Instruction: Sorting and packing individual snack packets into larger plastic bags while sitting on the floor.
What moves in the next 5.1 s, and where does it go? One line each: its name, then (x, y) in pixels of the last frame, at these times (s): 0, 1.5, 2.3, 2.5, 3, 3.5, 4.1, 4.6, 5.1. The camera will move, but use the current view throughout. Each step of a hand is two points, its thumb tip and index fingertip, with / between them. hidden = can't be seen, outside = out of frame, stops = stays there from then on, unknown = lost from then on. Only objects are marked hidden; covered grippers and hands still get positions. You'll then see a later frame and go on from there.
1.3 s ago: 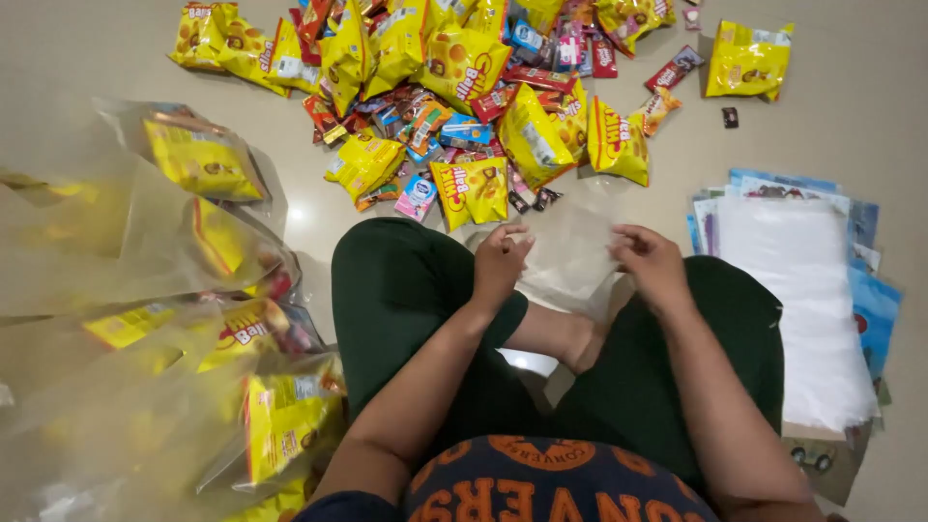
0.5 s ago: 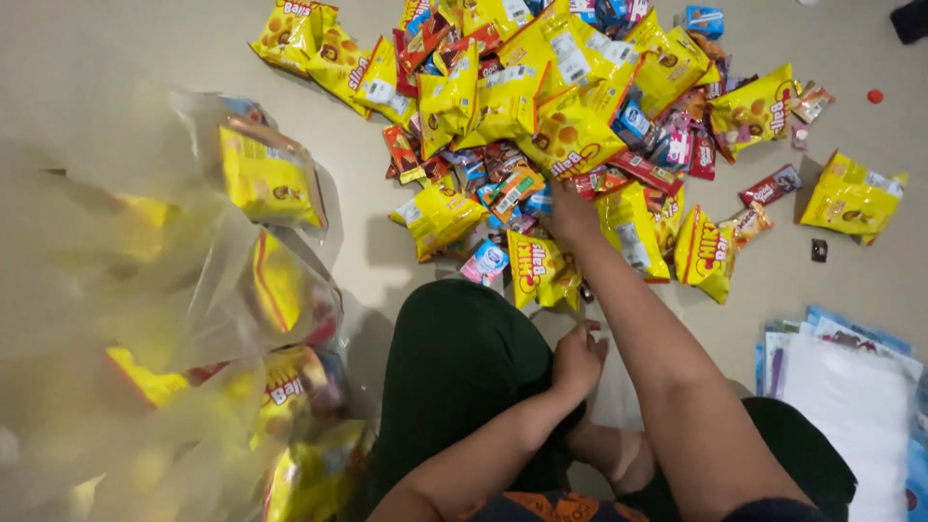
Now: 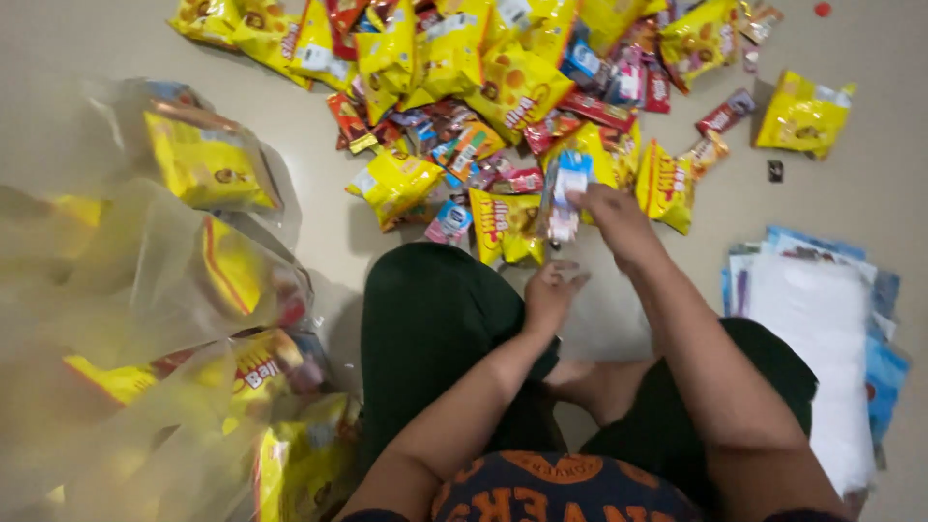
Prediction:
clear plastic bag: (597, 312) (645, 336) (685, 357) (684, 330) (634, 344) (656, 366) (654, 344) (668, 300) (645, 292)
blue and brown milk carton: (566, 196) (641, 344) (664, 367) (656, 357) (621, 336) (621, 309) (621, 319) hidden hidden
small dark candies: (591, 248) (591, 248) (591, 248) (591, 248) (591, 248) (591, 248) (592, 253) (798, 264) (735, 253)
left hand: (585, 275)/(576, 266) (648, 275)/(650, 268) (612, 354)/(656, 336) (618, 296)/(630, 316) (549, 335)/(557, 278) (564, 416)/(607, 361) (590, 357)/(607, 285) (627, 289)/(652, 213) (614, 288)/(639, 209)
right hand: (558, 191)/(566, 192) (683, 359)/(682, 339) (753, 301)/(752, 295) (785, 297)/(780, 282) (732, 364)/(693, 351) (653, 257)/(643, 249) (588, 254)/(585, 243) (757, 269)/(777, 247) (724, 274)/(727, 232)

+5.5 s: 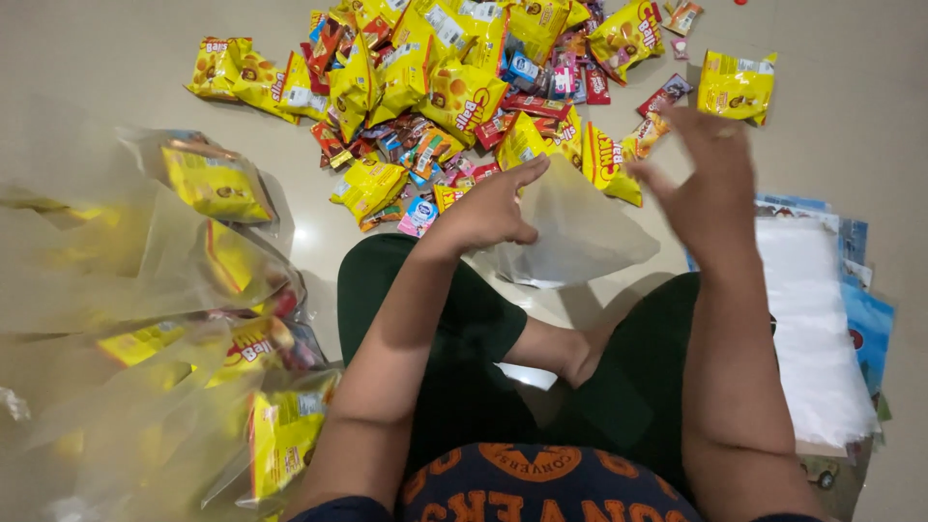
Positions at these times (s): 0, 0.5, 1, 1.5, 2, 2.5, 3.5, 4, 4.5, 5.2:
clear plastic bag: (573, 232) (568, 245) (578, 235) (569, 238) (546, 257) (550, 256) (553, 236) (556, 272) stops
blue and brown milk carton: hidden (538, 261) (540, 250) (538, 253) hidden hidden hidden (522, 243) (522, 243) hidden
small dark candies: (573, 208) (527, 240) (536, 219) hidden hidden hidden hidden hidden hidden hidden
yellow Chiki Balls packet: (610, 164) (605, 158) (612, 165) (716, 97) (601, 210) (590, 231) (526, 256) (541, 268) stops
orange wafer packet: (647, 133) (647, 133) (647, 133) (647, 133) (647, 133) (647, 133) (647, 133) (647, 133) (647, 133) (579, 122)
left hand: (530, 236)/(549, 163) (512, 258)/(531, 182) (521, 252)/(536, 179) (517, 261)/(535, 169) (510, 258)/(524, 197) (508, 258)/(518, 176) (497, 272)/(497, 195) (468, 266)/(446, 214) (399, 258)/(393, 293) (399, 250)/(396, 283)
right hand: (628, 169)/(659, 103) (586, 201)/(625, 153) (593, 199)/(605, 155) (750, 138)/(765, 121) (644, 240)/(655, 223) (636, 259)/(626, 221) (619, 222)/(613, 188) (628, 254)/(615, 236) (621, 163)/(617, 154) (587, 131)/(591, 112)

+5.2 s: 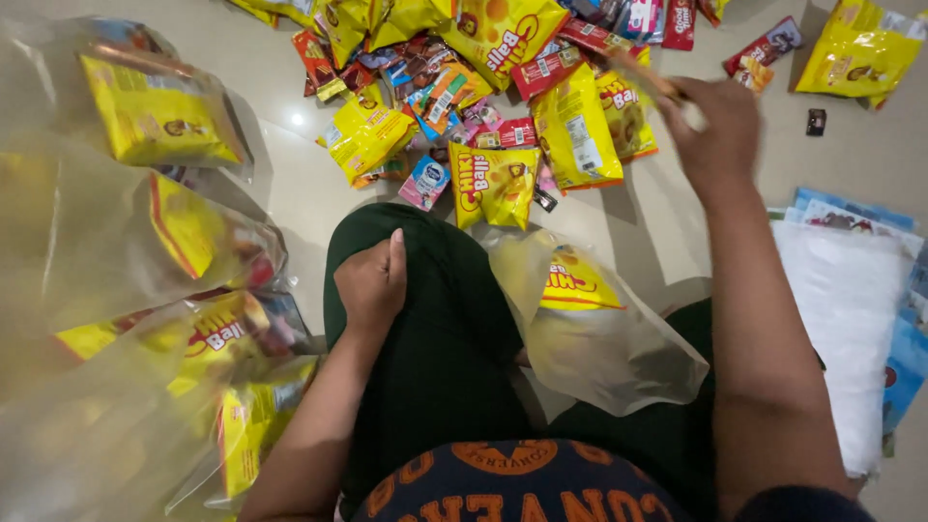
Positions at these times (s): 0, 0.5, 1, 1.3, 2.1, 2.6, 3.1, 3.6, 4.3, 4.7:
clear plastic bag: (594, 326) (594, 326) (594, 326) (594, 326) (594, 326) (600, 353) (598, 325) (604, 314) (632, 315) (613, 334)
yellow Chiki Balls packet: (576, 283) (576, 283) (576, 283) (576, 283) (576, 283) (579, 315) (583, 322) (582, 310) (590, 311) (599, 335)
orange wafer packet: (645, 75) (615, 314) hidden hidden hidden hidden hidden hidden hidden hidden
red cookie packet: (592, 38) (592, 38) (592, 38) (592, 38) (736, 138) (653, 406) (610, 332) (605, 296) (624, 311) (640, 325)
orange Better biscuit packet: (448, 94) (448, 94) (448, 94) (448, 94) (448, 94) (448, 94) (448, 94) (455, 86) (658, 369) (614, 310)
left hand: (396, 238)/(390, 276) (393, 243)/(386, 282) (397, 243)/(389, 280) (404, 238)/(398, 275) (399, 244)/(393, 278) (567, 394)/(569, 397) (567, 390)/(554, 384) (468, 99)/(432, 84) (609, 348)/(627, 329) (555, 334)/(605, 304)
right hand: (660, 104)/(671, 78) (642, 358)/(644, 329) (765, 168)/(780, 144) (627, 87)/(634, 60) (823, 130)/(845, 104) (681, 413)/(684, 392) (651, 375)/(654, 337) (685, 347)/(668, 323) (685, 363)/(683, 316) (676, 378)/(685, 327)

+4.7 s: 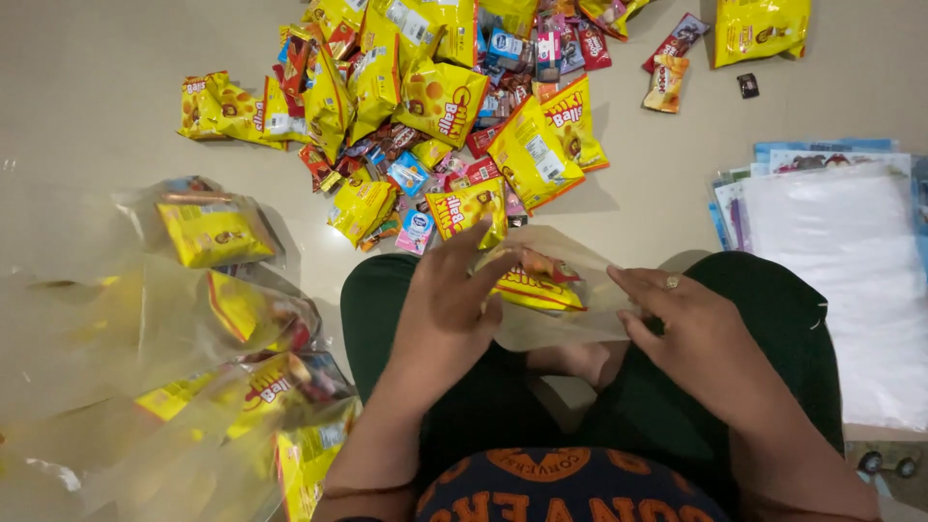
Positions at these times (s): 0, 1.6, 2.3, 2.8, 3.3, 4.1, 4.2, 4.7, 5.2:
clear plastic bag: (551, 290) (241, 257) (239, 271) stops
yellow Chiki Balls packet: (536, 291) (270, 264) (260, 271) stops
clear plastic bag: hidden hidden (816, 270) (823, 273) (897, 271) (633, 288) (620, 284) (547, 289) (552, 252)
left hand: (488, 293)/(512, 256) (213, 284)/(236, 298) (137, 338)/(106, 348) (580, 372)/(569, 333) (584, 369)/(578, 322) (573, 303)/(563, 289) (560, 296)/(546, 279) (507, 258)/(494, 248) (494, 234)/(495, 235)

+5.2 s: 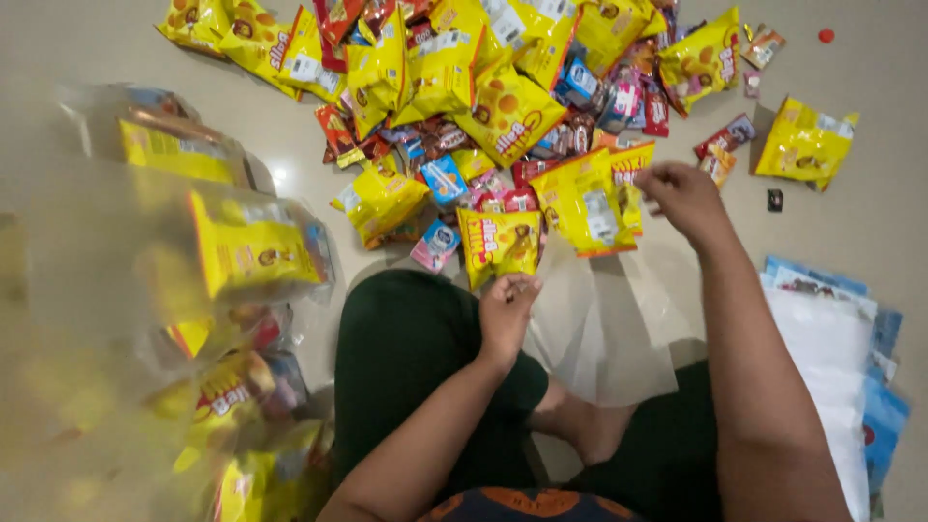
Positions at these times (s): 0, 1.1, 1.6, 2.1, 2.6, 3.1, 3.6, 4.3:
clear plastic bag: (594, 319) (613, 345) (607, 334) (624, 385) (643, 407) (636, 403) (626, 376) (613, 384)
bright blue milk carton: hidden (574, 316) (568, 343) (600, 361) (602, 353) (601, 360) (551, 350) (557, 346)
left hand: (537, 282)/(534, 282) (558, 314)/(554, 305) (555, 338)/(557, 325) (624, 321)/(631, 307) (628, 380)/(646, 320) (549, 416)/(576, 377) (547, 320)/(563, 321) (536, 365)/(543, 316)
right hand: (637, 182)/(644, 176) (598, 330)/(597, 317) (558, 370)/(587, 371) (666, 406)/(660, 375) (680, 382)/(672, 370) (698, 364)/(694, 353) (713, 349)/(704, 342) (616, 213)/(634, 195)

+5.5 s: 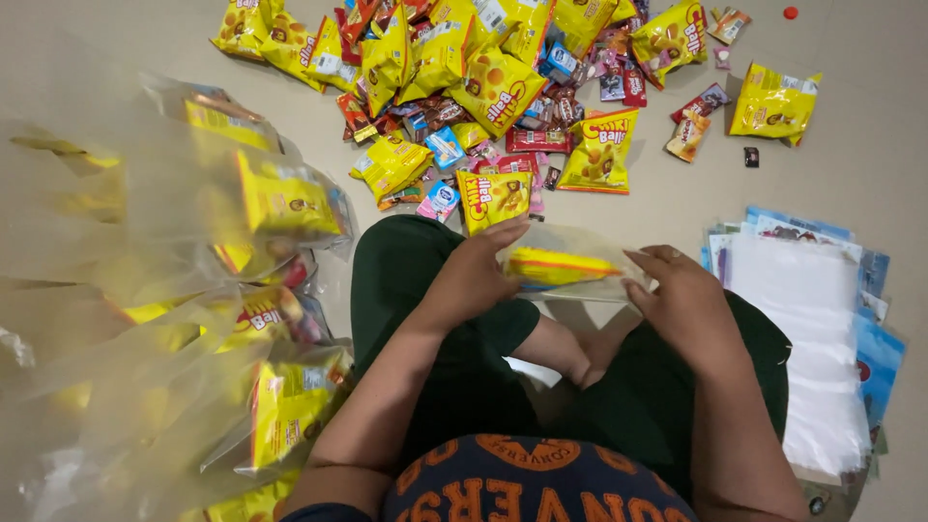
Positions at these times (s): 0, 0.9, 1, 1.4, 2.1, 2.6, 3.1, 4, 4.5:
clear plastic bag: (568, 268) (550, 173) (550, 173) (550, 173) (550, 173) (550, 173) (550, 173) (560, 184) (582, 231)
bright blue milk carton: (534, 286) (538, 249) (538, 249) (538, 249) (538, 249) (538, 249) (538, 249) hidden hidden
yellow Chiki Balls packet: (561, 267) (549, 242) (549, 242) (549, 242) (549, 242) (549, 242) (549, 242) (549, 222) (573, 258)
small dark candy: (552, 177) (552, 182) (551, 181) (577, 149) hidden hidden hidden hidden hidden
small pink candy: hidden hidden hidden hidden (508, 152) (501, 161) (605, 126) hidden hidden
yellow Chiki Balls packet: (599, 151) (599, 151) (599, 151) (599, 151) (599, 151) (599, 151) (599, 151) (607, 137) (684, 133)
left hand: (521, 278)/(529, 220) (400, 239)/(397, 216) (401, 236)/(400, 214) (403, 233)/(405, 213) (406, 232)/(411, 211) (413, 232)/(418, 210) (413, 229)/(416, 212) (511, 194)/(512, 177) (517, 265)/(541, 207)
right hand: (630, 283)/(623, 257) (557, 197)/(549, 172) (558, 197)/(552, 177) (585, 169)/(586, 168) (552, 123)/(547, 113) (506, 164)/(502, 153) (617, 134)/(622, 123) (598, 168)/(610, 142) (626, 153)/(628, 121)

